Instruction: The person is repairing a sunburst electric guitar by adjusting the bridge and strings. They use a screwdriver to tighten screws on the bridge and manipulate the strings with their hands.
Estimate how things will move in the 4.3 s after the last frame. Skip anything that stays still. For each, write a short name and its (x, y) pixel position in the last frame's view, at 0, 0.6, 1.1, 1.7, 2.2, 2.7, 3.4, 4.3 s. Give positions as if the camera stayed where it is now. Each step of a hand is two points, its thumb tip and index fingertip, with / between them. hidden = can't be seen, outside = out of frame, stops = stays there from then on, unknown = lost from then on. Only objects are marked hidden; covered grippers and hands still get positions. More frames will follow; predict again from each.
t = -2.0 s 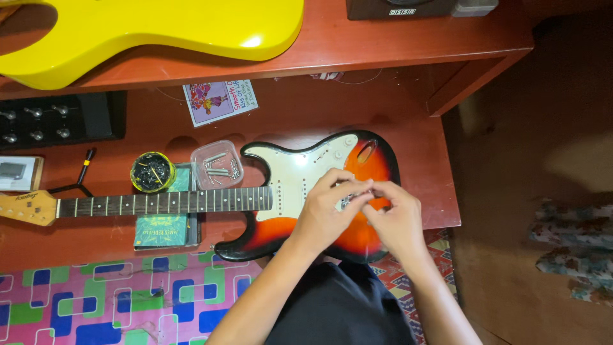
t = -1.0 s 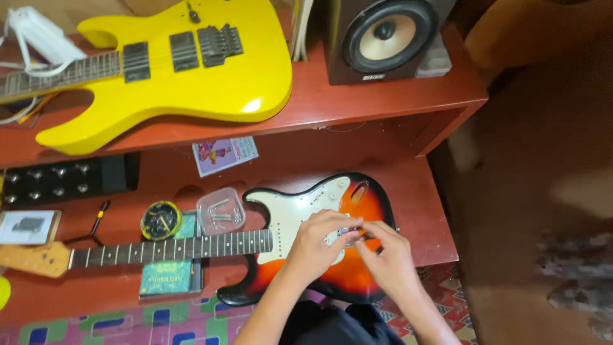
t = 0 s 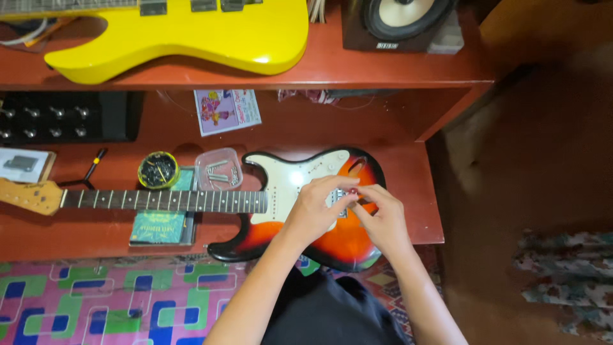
right hand: (349, 202)/(351, 194) (357, 207)/(360, 200) (347, 200)/(348, 197) (358, 202)/(359, 200) (362, 198)/(359, 202) (356, 197)/(354, 199) stops

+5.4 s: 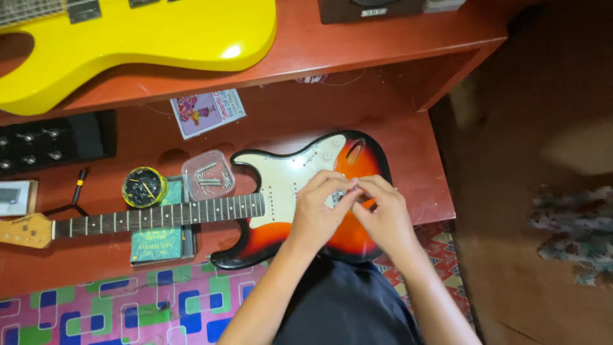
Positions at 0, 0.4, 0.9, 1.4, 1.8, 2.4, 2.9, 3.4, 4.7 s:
left hand: (356, 192)/(357, 186) (362, 198)/(361, 185) (366, 199)/(367, 187) (365, 197)/(371, 186) (358, 202)/(363, 185) (358, 201)/(364, 193) (360, 197)/(361, 189) (357, 196)/(350, 189) (360, 196)/(364, 184)
right hand: (356, 195)/(350, 193) (361, 198)/(363, 195) (359, 198)/(365, 198) (360, 194)/(366, 198) (355, 204)/(354, 198) (357, 204)/(359, 199) (358, 207)/(352, 194) stops

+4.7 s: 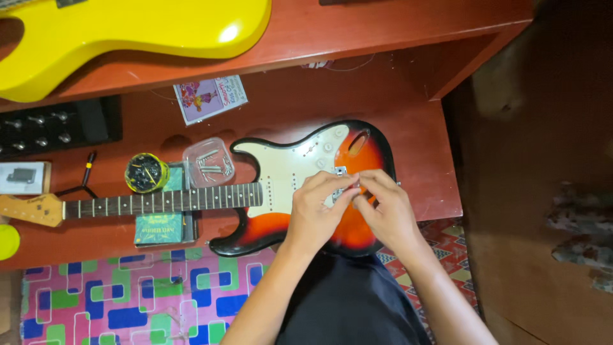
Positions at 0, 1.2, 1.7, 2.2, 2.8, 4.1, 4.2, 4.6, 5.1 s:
small red-handled screwdriver: (353, 185) (261, 171) (178, 185) (126, 194) hidden (266, 222) (269, 228) (280, 253) (281, 252)
left hand: (356, 191)/(361, 179) (269, 176)/(275, 162) (156, 185)/(158, 171) (133, 189)/(144, 178) (141, 191)/(158, 184) (276, 216)/(288, 209) (304, 221)/(318, 203) (334, 215)/(343, 193) (334, 214)/(342, 197)
right hand: (359, 193)/(352, 185) (337, 169)/(338, 152) (237, 182)/(236, 175) (222, 174)/(228, 174) (217, 170)/(228, 175) (318, 181)/(318, 177) (340, 172)/(341, 167) (334, 174)/(334, 173) (334, 178)/(336, 178)

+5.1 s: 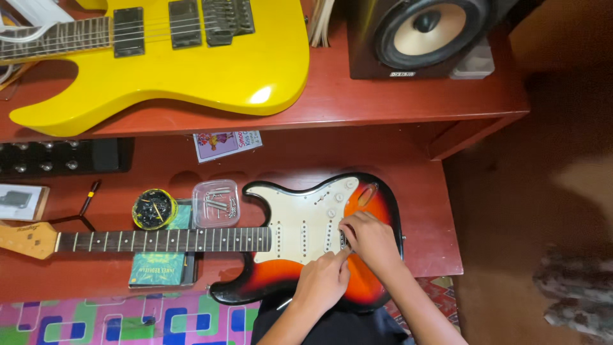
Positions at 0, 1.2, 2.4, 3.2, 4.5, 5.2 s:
small red-handled screwdriver: (285, 303) (253, 309) hidden hidden hidden (239, 292)
left hand: (343, 265)/(349, 248) (317, 270)/(327, 251) (114, 271)/(129, 259) (122, 272)/(138, 262) (120, 270)/(134, 260) (247, 288)/(251, 285)
right hand: (343, 228)/(344, 228) (339, 225)/(341, 220) (153, 222)/(155, 217) (171, 228)/(176, 225) (174, 236)/(183, 234) (308, 247)/(311, 242)

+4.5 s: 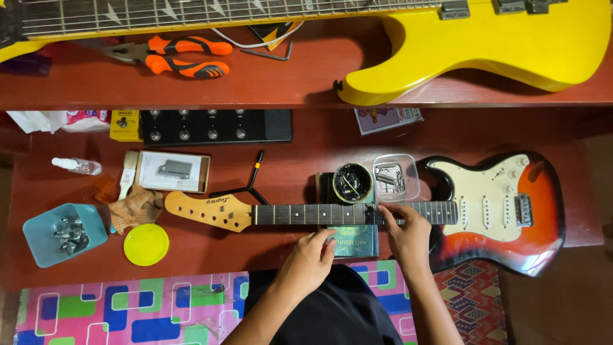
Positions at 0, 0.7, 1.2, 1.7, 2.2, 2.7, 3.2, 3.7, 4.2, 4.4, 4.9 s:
small red-handled screwdriver: hidden (445, 261) (494, 265) (498, 267) (539, 239) (607, 220) (594, 205) (590, 202) (593, 201) (593, 201) (602, 193)
left hand: (333, 242)/(335, 232) (453, 258)/(453, 255) (503, 263)/(498, 261) (508, 262)/(501, 262) (538, 246)/(540, 232) (567, 212)/(583, 194) (519, 206)/(522, 199) (520, 204)/(521, 201) (520, 203)/(520, 202) (519, 203)/(519, 202) (541, 198)/(554, 187)
right hand: (380, 209)/(381, 207) (511, 220)/(506, 215) (526, 203)/(532, 197) (526, 206)/(533, 202) (567, 228)/(551, 220) (595, 222)/(601, 213) (591, 208)/(590, 202) (588, 204)/(585, 198) (591, 203)/(589, 198) (590, 203)/(588, 197) (595, 200)/(592, 195)

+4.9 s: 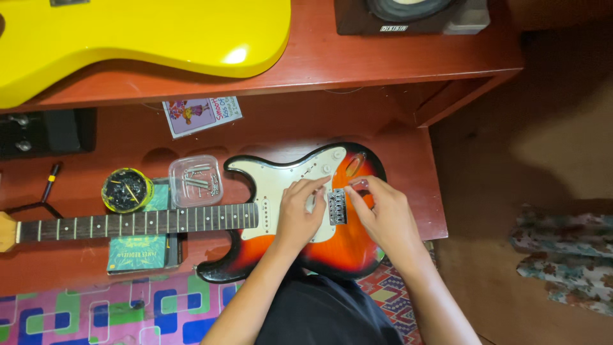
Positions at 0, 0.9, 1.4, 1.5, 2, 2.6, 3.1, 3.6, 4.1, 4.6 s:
small red-handled screwdriver: (358, 184) (354, 187) (353, 185) (352, 184) (351, 181) (351, 178) (353, 171) (359, 172) (361, 169) (364, 171)
small chrome bridge saddle: hidden hidden hidden hidden (340, 176) (339, 180) (334, 179) (340, 178) (346, 177) (353, 176)
left hand: (321, 194)/(331, 181) (358, 190)/(364, 174) (354, 191)/(360, 176) (353, 191)/(360, 175) (342, 189)/(340, 173) (348, 188)/(354, 173) (351, 181)/(354, 164) (352, 183)/(356, 169) (352, 180)/(357, 168) (355, 186)/(364, 170)
right hand: (352, 192)/(350, 188) (355, 202)/(358, 180) (342, 212)/(342, 198) (347, 209)/(348, 192) (345, 193)/(339, 167) (346, 186)/(350, 181) (349, 179)/(348, 177) (348, 185)/(347, 178) (352, 189)/(350, 179) (354, 187)/(357, 176)

